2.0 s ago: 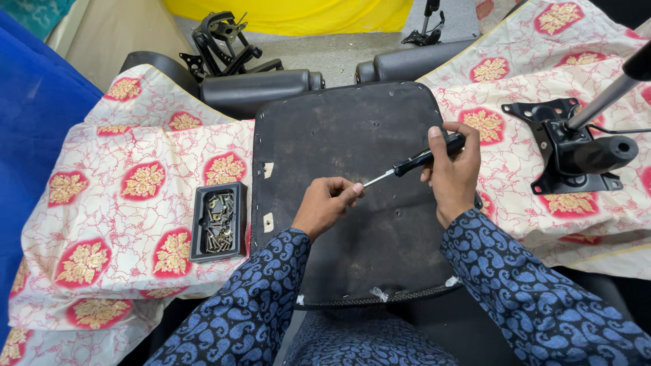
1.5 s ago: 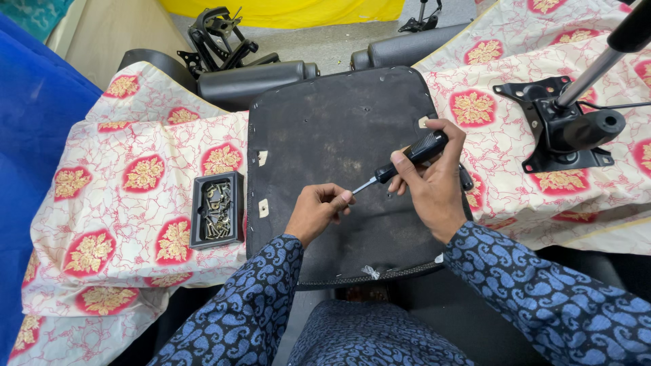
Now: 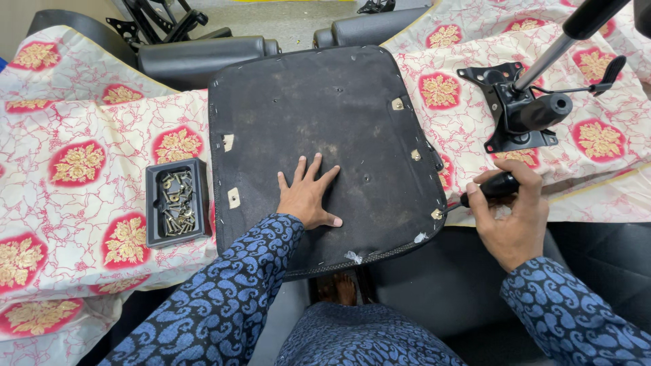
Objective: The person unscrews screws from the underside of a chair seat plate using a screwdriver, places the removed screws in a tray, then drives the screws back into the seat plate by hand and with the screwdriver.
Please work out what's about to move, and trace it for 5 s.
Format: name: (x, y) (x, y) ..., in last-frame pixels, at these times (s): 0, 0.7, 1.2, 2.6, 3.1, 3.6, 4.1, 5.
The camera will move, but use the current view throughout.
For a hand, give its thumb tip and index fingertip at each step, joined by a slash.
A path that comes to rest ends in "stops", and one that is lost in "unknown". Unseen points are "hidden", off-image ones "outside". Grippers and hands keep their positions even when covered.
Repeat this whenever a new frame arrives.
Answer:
small black-handled screwdriver: (478, 195) (479, 203) (481, 198) (481, 204) (484, 201) (475, 129) (456, 130) (456, 130)
large screwdriver with black ribbed handle: (434, 156) (434, 156) (434, 156) (434, 156) (434, 156) (434, 156) (434, 156) (440, 136)
left hand: (340, 229)/(336, 168) (339, 223)/(302, 161) (335, 218)/(299, 157) stops
right hand: (472, 188)/(504, 163) (475, 184)/(504, 166) (485, 177)/(507, 162) (506, 181)/(504, 156) (507, 174)/(505, 154) (512, 138)/(506, 136) (473, 142)/(480, 135) (453, 137)/(458, 127)

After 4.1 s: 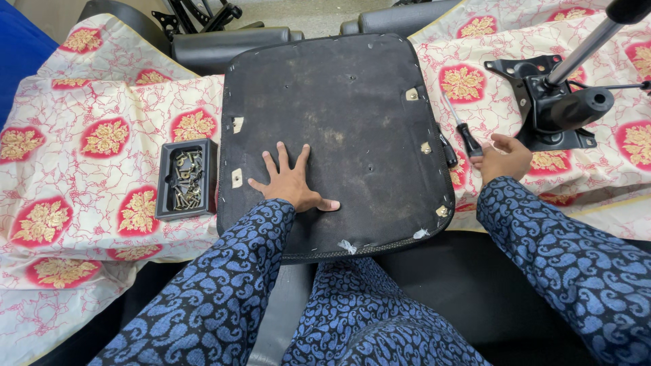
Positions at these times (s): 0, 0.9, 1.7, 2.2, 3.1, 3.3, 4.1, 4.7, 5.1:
large screwdriver with black ribbed handle: (447, 148) (453, 132) (476, 142) (590, 171) outside outside outside hidden hidden
left hand: (337, 212)/(304, 147) (338, 212)/(304, 147) (408, 172)/(396, 152) (456, 199)/(452, 187) (436, 236)/(445, 203) (447, 221)/(453, 194) (449, 210)/(455, 203) stops
right hand: (487, 144)/(494, 138) (465, 138)/(472, 127) (514, 102)/(506, 96) (537, 140)/(634, 100) (559, 186)/outside (553, 186)/outside (543, 186)/outside (541, 164)/(623, 130) (537, 172)/(590, 136)

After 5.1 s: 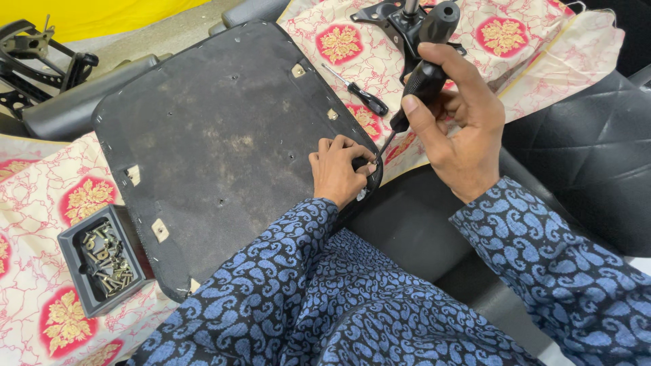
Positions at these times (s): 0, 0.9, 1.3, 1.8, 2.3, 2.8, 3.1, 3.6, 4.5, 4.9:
right hand: (407, 103)/(428, 55) (417, 73)/(432, 45) (428, 62)/(438, 45) (439, 67)/(435, 49) (441, 62)/(436, 44) (431, 74)/(436, 47) (413, 63)/(426, 46) (423, 60)/(449, 48) (418, 61)/(440, 57) (415, 60)/(427, 51)

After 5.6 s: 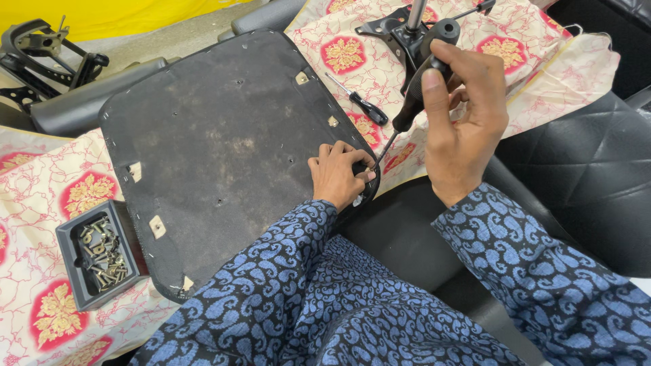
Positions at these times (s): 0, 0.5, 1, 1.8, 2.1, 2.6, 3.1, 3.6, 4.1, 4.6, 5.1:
right hand: (430, 74)/(435, 57) (425, 65)/(436, 55) (425, 67)/(442, 53) (447, 78)/(435, 61) (430, 59)/(440, 56) (423, 67)/(433, 49) (417, 67)/(434, 46) (427, 61)/(435, 54) (423, 58)/(430, 52) (433, 57)/(432, 54) (430, 57)/(434, 56)

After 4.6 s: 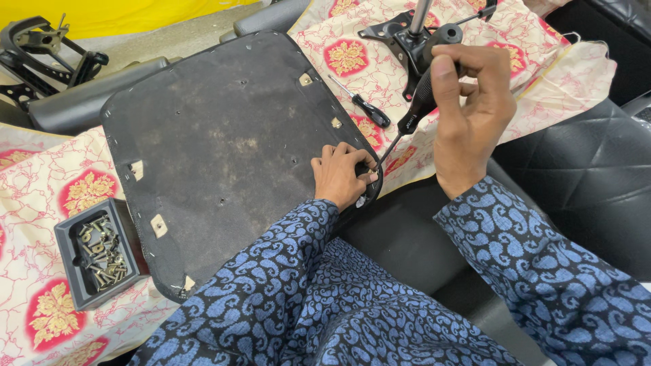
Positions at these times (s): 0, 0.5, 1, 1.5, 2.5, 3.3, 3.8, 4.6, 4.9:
right hand: (438, 59)/(437, 56) (435, 59)/(439, 58) (440, 75)/(432, 60) (432, 69)/(433, 44) (428, 62)/(433, 47) (447, 70)/(435, 49) (442, 62)/(437, 51) (434, 54)/(446, 51) (446, 64)/(435, 52)

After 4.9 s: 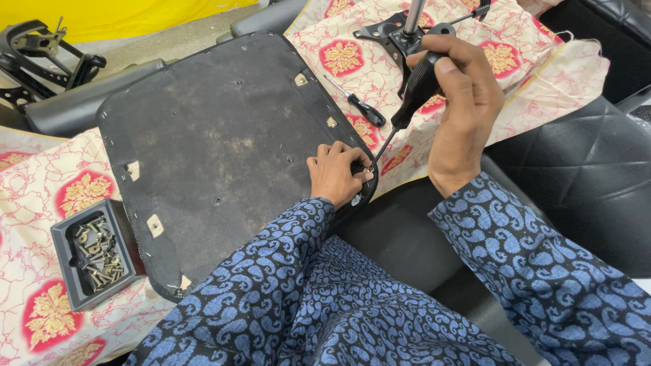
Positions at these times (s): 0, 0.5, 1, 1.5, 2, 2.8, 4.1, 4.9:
right hand: (440, 62)/(430, 51) (443, 64)/(425, 43) (432, 56)/(428, 44) (424, 67)/(426, 51) (426, 60)/(428, 45) (435, 64)/(429, 52) (421, 55)/(426, 48) (431, 63)/(425, 52)

